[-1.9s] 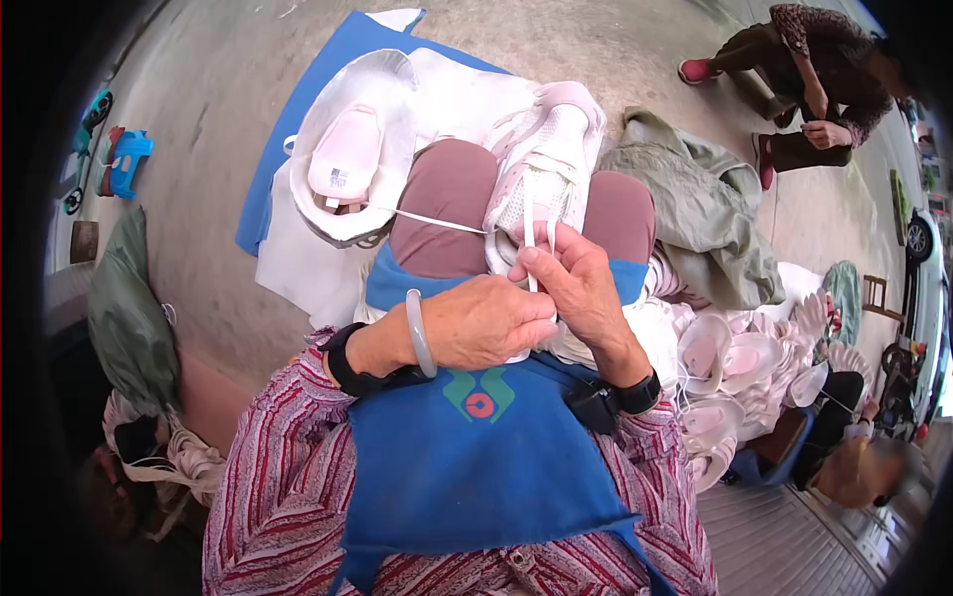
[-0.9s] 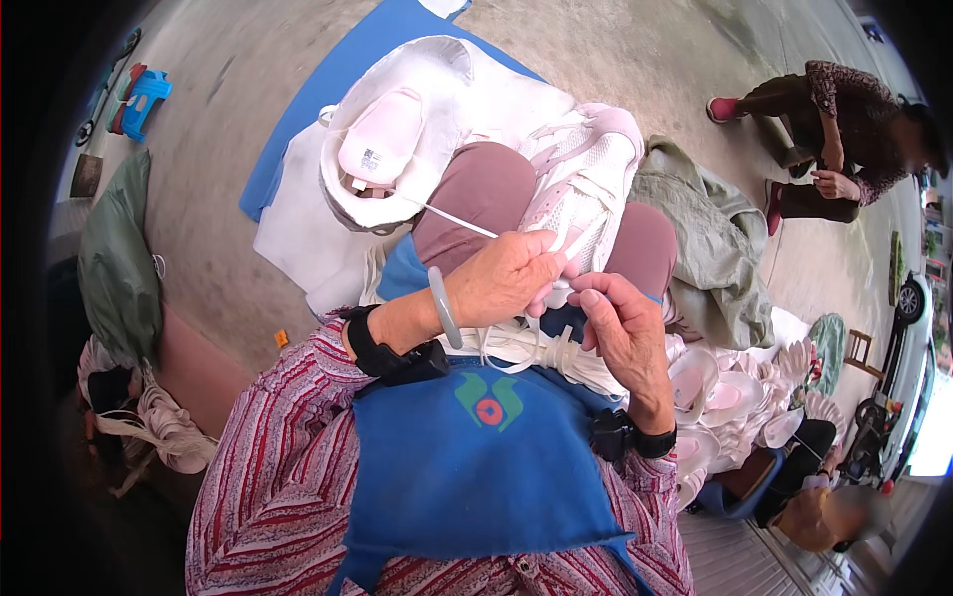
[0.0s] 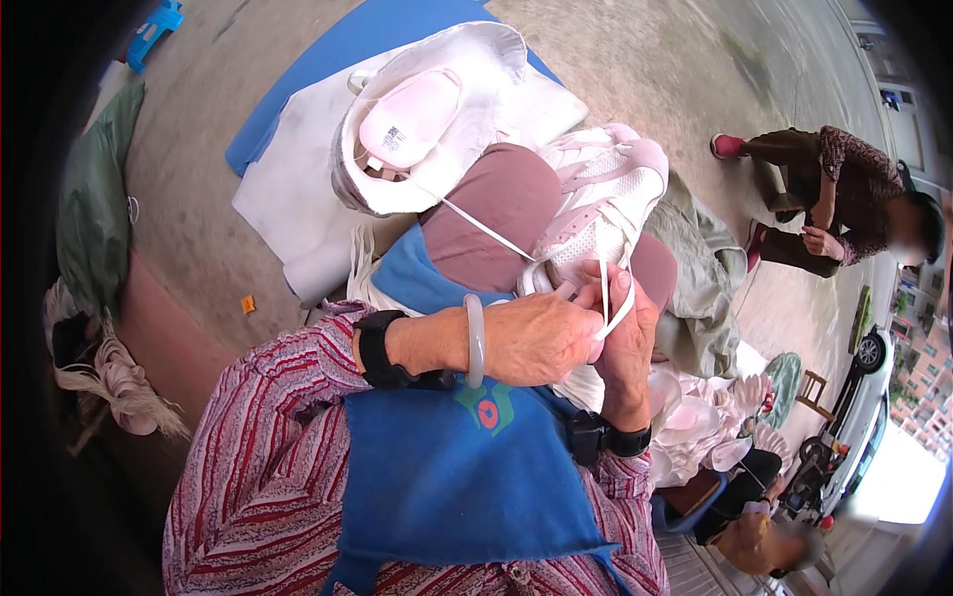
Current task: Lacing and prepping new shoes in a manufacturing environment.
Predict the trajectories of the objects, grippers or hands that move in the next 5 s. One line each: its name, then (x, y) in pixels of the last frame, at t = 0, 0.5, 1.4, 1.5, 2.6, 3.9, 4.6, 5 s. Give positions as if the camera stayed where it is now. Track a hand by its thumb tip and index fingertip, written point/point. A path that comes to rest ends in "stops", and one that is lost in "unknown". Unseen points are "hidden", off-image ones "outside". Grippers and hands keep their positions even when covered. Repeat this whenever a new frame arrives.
white flat shoelace: (610, 291) (614, 283) (612, 280) (612, 281) (605, 290) (605, 228) stops
left hand: (596, 349)/(583, 353) (589, 356)/(576, 361) (576, 369)/(565, 367) (576, 369)/(565, 367) (572, 360)/(546, 369) (385, 110)/(386, 143) (160, 78)/(171, 79) (524, 204)/(529, 194)
right hand: (616, 274)/(586, 266) (597, 280)/(582, 268) (587, 289)/(575, 275) (588, 289)/(575, 275) (580, 288)/(568, 275) (658, 303)/(640, 307) (706, 298)/(705, 293) (593, 345)/(598, 332)

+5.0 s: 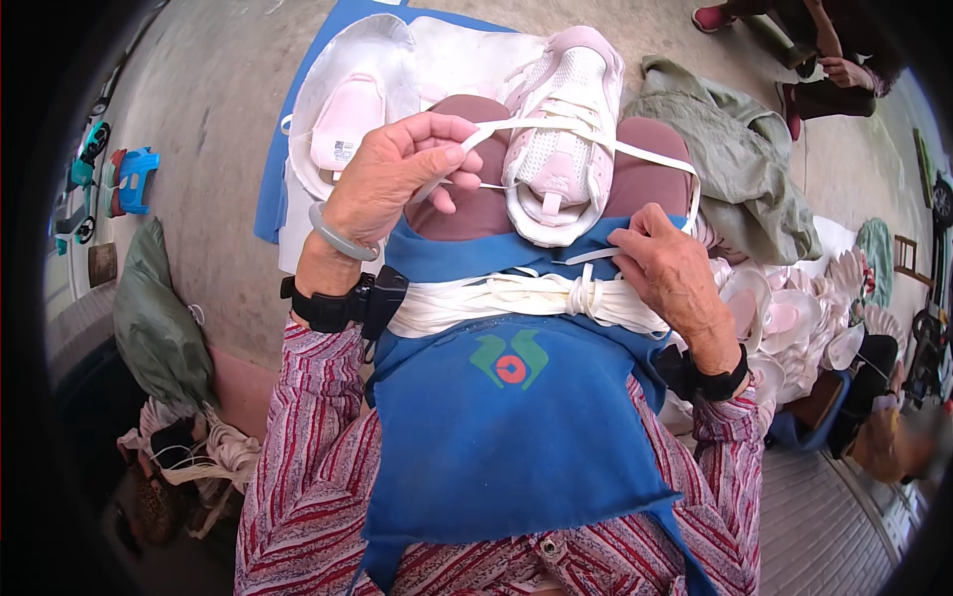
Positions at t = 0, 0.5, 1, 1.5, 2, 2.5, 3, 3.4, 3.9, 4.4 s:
white flat shoelace: (560, 127) (562, 123) (564, 123) (567, 125) (568, 125) (565, 123) (569, 117) (574, 117) (578, 118) (570, 115)
left hand: (454, 147)/(467, 136) (499, 139)/(497, 145) (506, 116)/(498, 117) (517, 107)/(515, 116) (525, 112)/(518, 119) (526, 122)/(519, 106) (523, 144)/(529, 108) (532, 135)/(547, 118) (556, 145)/(562, 136) (556, 193)/(562, 184)
right hand: (623, 259)/(622, 242) (685, 205)/(683, 197) (647, 201)/(644, 179) (638, 180)/(632, 167) (621, 156)/(619, 147) (613, 153)/(617, 148) (606, 171)/(621, 147) (609, 161)/(601, 132) (601, 155)/(604, 147) (601, 198)/(602, 189)

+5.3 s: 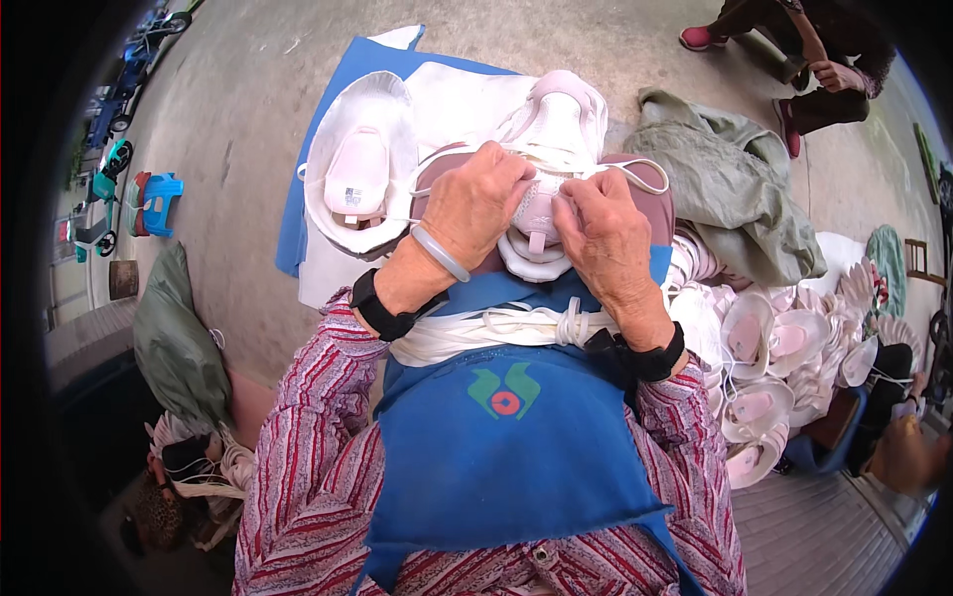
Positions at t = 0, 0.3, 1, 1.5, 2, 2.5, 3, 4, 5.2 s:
white flat shoelace: (554, 162) (550, 162) (554, 165) (556, 165) (554, 165) (563, 192) (550, 173) (561, 171) (557, 168)
left hand: (525, 186)/(526, 174) (522, 185)/(520, 179) (531, 191)/(535, 183) (534, 176)/(533, 166) (579, 222)/(591, 208) (643, 349)/(647, 336) (525, 185)/(525, 175) (529, 178)/(526, 172) (535, 181)/(530, 174)
right hand: (564, 205)/(568, 192) (565, 200)/(571, 197) (566, 194)/(573, 189) (567, 195)/(571, 187) (615, 198)/(604, 187) (626, 194)/(601, 172) (564, 202)/(577, 193) (604, 202)/(600, 193) (584, 192)/(588, 193)

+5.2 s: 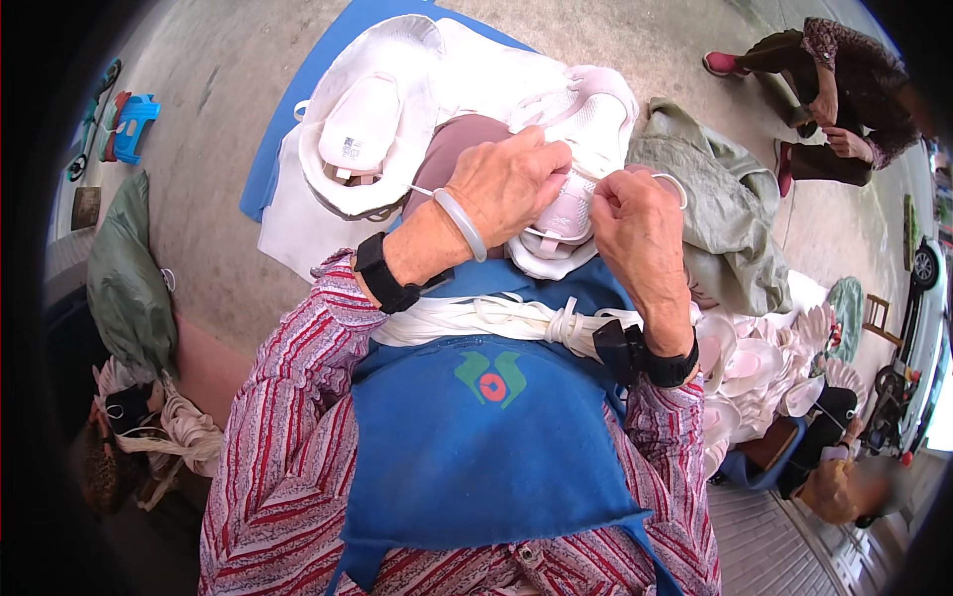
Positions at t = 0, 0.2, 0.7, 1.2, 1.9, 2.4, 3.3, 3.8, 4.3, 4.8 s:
pink and white sneaker upper: (578, 170) (577, 170) (575, 173) (575, 171) (584, 160) (580, 164) (582, 161) (592, 164) (593, 166) (611, 168)
white flat shoelace: (584, 168) (583, 168) (580, 173) (579, 168) (585, 160) (569, 166) (565, 157) (571, 157) (575, 156) (563, 166)
left hand: (559, 176)/(555, 168) (555, 178)/(554, 171) (552, 178)/(553, 171) (553, 178)/(555, 171) (555, 173)/(559, 164) (543, 185)/(540, 175) (534, 177)/(537, 168) (538, 184)/(539, 173) (541, 185)/(538, 178) (512, 174)/(503, 178)
right hand: (604, 198)/(607, 200) (601, 198)/(604, 201) (593, 197)/(595, 199) (591, 194)/(591, 183) (600, 182)/(601, 177) (569, 197)/(576, 186) (558, 188)/(563, 185) (561, 197)/(567, 193) (562, 196)/(569, 192) (570, 208)/(579, 192)

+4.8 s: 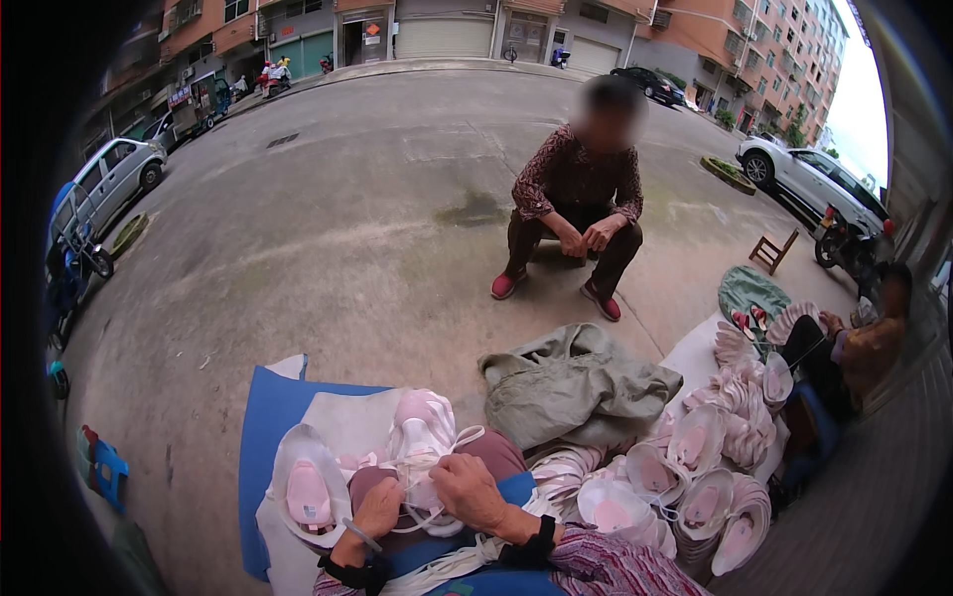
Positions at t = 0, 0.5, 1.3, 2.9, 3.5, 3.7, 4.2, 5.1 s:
pink and white sneaker upper: (424, 459) (408, 471) (408, 471) (423, 468) (426, 468) (426, 467) (422, 467) (417, 461)
white flat shoelace: (420, 468) (406, 472) (398, 486) (424, 463) (428, 469) (428, 468) (426, 471) (413, 461)
left hand: (400, 489)/(398, 493) (355, 474)/(370, 480) (179, 507)/(182, 512) (413, 466)/(410, 468) (401, 465)/(395, 471) (403, 464)/(395, 470) (408, 478)/(401, 476) (386, 469)/(382, 465)
right hand: (438, 487)/(434, 476) (412, 531)/(399, 522) (522, 437)/(517, 456) (445, 489)/(430, 469) (458, 482)/(453, 466) (460, 483)/(454, 471) (467, 478)/(463, 471) (438, 469)/(440, 466)

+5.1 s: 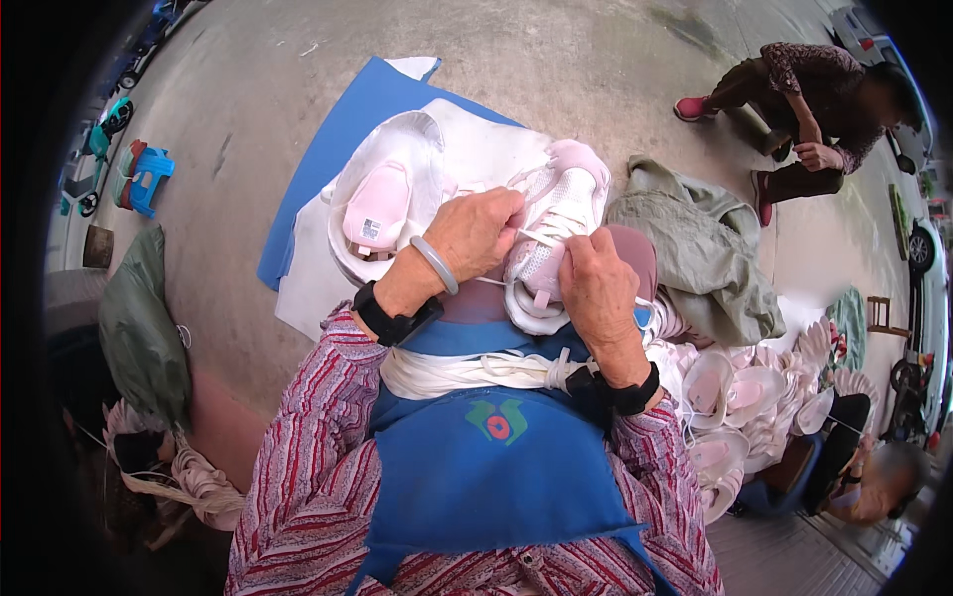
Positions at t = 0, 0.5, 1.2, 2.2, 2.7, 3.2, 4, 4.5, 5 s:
white flat shoelace: (548, 235) (558, 248) (556, 249) (553, 238) (554, 239) (550, 240) (547, 239) (552, 243) (567, 245)
left hand: (510, 228)/(508, 220) (539, 257)/(533, 247) (547, 259)/(549, 246) (533, 252)/(531, 244) (530, 252)/(531, 244) (526, 249)/(527, 243) (524, 248)/(526, 243) (527, 249)/(529, 245) (539, 251)/(539, 243)
right hand: (569, 261)/(575, 258) (576, 266)/(574, 262) (556, 269)/(561, 257) (560, 267)/(562, 261) (561, 266)/(565, 264) (558, 261)/(562, 254) (554, 266)/(558, 264) (558, 275)/(560, 272) (585, 279)/(587, 286)

